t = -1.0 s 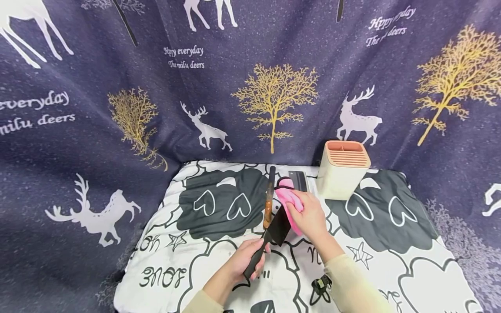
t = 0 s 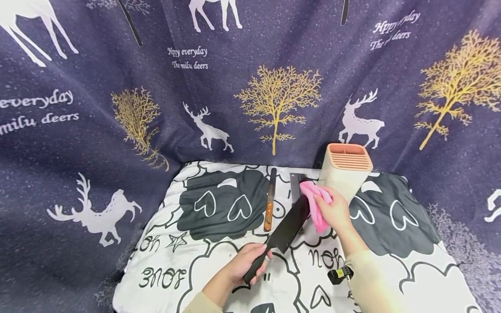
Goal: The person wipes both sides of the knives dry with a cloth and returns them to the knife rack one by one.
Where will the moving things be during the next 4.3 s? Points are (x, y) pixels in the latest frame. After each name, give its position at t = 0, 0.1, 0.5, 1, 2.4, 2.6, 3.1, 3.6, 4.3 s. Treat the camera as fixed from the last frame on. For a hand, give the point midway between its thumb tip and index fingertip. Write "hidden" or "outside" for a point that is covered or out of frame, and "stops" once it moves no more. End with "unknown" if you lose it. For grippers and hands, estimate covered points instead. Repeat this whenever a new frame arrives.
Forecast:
black kitchen knife: (280, 238) (281, 238) (280, 236) (278, 231) (272, 227) (273, 230) (277, 232) (280, 237) (280, 241)
pink cloth: (315, 203) (314, 205) (313, 203) (311, 193) (267, 218) (271, 217) (281, 210) (291, 207) (307, 198)
left hand: (268, 253) (269, 253) (267, 251) (266, 244) (266, 240) (267, 241) (269, 245) (270, 251) (268, 250)
right hand: (316, 192) (314, 193) (313, 192) (313, 185) (264, 217) (268, 214) (281, 206) (292, 200) (314, 191)

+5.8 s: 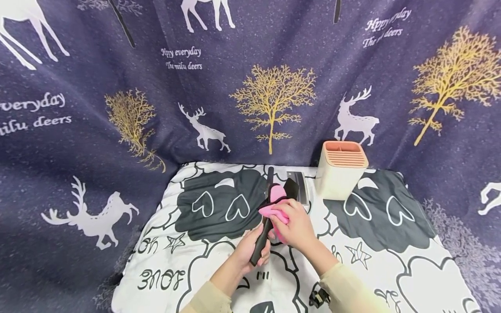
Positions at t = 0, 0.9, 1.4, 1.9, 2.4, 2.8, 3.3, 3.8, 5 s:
black kitchen knife: (272, 221) (277, 226) (279, 235) (278, 228) (275, 224) (276, 226) (279, 230) (280, 234) (282, 234)
pink cloth: (276, 212) (300, 207) (311, 204) (309, 206) (278, 216) (280, 211) (290, 206) (299, 196) (312, 193)
left hand: (267, 231) (267, 238) (268, 246) (268, 240) (271, 236) (271, 239) (272, 244) (270, 247) (269, 247)
right hand: (270, 214) (296, 201) (312, 191) (305, 193) (272, 214) (276, 209) (287, 202) (299, 191) (314, 183)

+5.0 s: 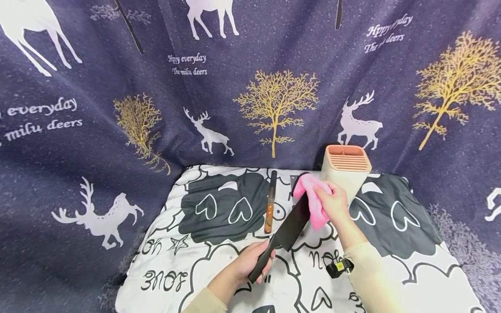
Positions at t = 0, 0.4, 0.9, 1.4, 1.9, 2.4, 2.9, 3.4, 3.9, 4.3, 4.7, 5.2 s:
black kitchen knife: (283, 237) (280, 231) (274, 225) (273, 227) (275, 230) (277, 234) (275, 229) (275, 224) (277, 227) (278, 227) (278, 231) (275, 224)
pink cloth: (314, 197) (319, 194) (284, 223) (284, 232) (298, 224) (310, 218) (312, 222) (296, 228) (289, 238) (301, 227) (309, 219) (303, 240)
left hand: (270, 249) (267, 245) (267, 237) (266, 241) (265, 243) (265, 248) (262, 244) (264, 237) (270, 241) (268, 241) (267, 244) (264, 239)
right hand: (316, 186) (324, 183) (278, 215) (277, 221) (293, 210) (307, 205) (315, 207) (293, 214) (278, 224) (292, 211) (302, 202) (293, 222)

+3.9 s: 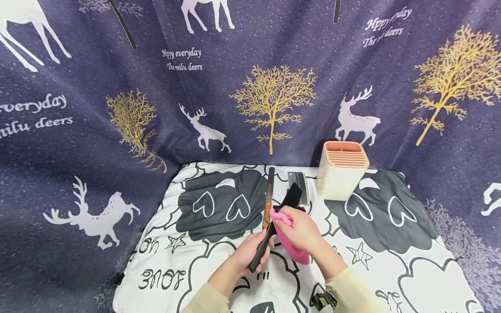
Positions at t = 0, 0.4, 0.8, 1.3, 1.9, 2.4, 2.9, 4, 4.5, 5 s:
black kitchen knife: (275, 225) (276, 225) (276, 229) (273, 222) (278, 219) (274, 215) (272, 209) hidden (268, 213) (267, 211)
pink cloth: (287, 236) (299, 224) (307, 217) (301, 237) (287, 253) (288, 264) (284, 265) (268, 243) (270, 247) (265, 251)
left hand: (268, 239) (266, 239) (265, 242) (262, 237) (270, 230) (271, 224) (264, 217) unknown
right hand: (276, 222) (290, 208) (300, 199) (291, 220) (269, 234) (269, 251) (264, 256) (261, 231) (261, 244) (259, 257)

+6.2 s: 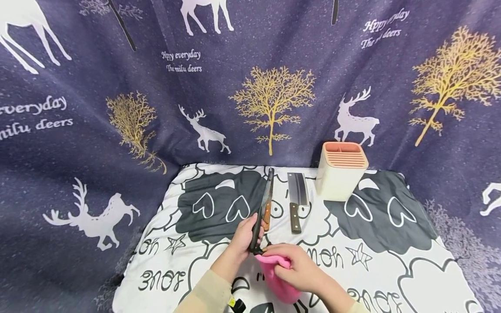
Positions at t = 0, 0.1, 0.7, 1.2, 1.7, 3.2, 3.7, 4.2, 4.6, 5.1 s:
black kitchen knife: (261, 211) (261, 211) (258, 210) (254, 210) (258, 209) (275, 219) (282, 226) (282, 230) (281, 228) (273, 225)
pink cloth: (278, 276) (281, 276) (297, 269) (302, 265) (303, 239) (281, 199) (297, 198) (307, 209) (307, 204) (309, 205)
left hand: (259, 221) (259, 221) (263, 224) (260, 225) (262, 224) (278, 239) (279, 249) (276, 252) (276, 248) (272, 245)
right hand: (268, 262) (272, 261) (295, 251) (300, 249) (304, 225) (279, 200) (294, 194) (306, 193) (309, 190) (316, 189)

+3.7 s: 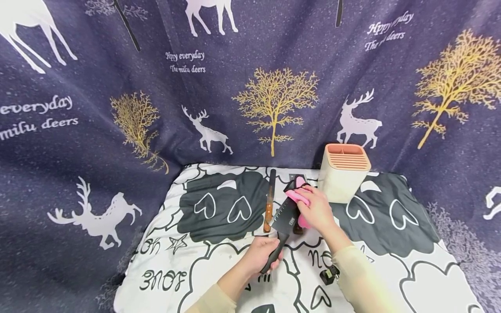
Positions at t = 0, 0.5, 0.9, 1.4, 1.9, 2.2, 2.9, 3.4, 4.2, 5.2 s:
black kitchen knife: (284, 227) (284, 231) (283, 229) (275, 226) (275, 219) (271, 217) (271, 222) (272, 227) (277, 235) (279, 241)
pink cloth: (299, 199) (309, 210) (309, 206) (311, 206) (283, 221) (274, 222) (269, 226) (276, 222) (297, 212) (306, 219)
left hand: (281, 250) (278, 253) (278, 249) (273, 246) (274, 238) (270, 238) (272, 240) (274, 243) (280, 251) (279, 260)
right hand: (297, 196) (308, 195) (311, 191) (318, 191) (281, 212) (271, 219) (268, 225) (274, 220) (297, 204) (307, 204)

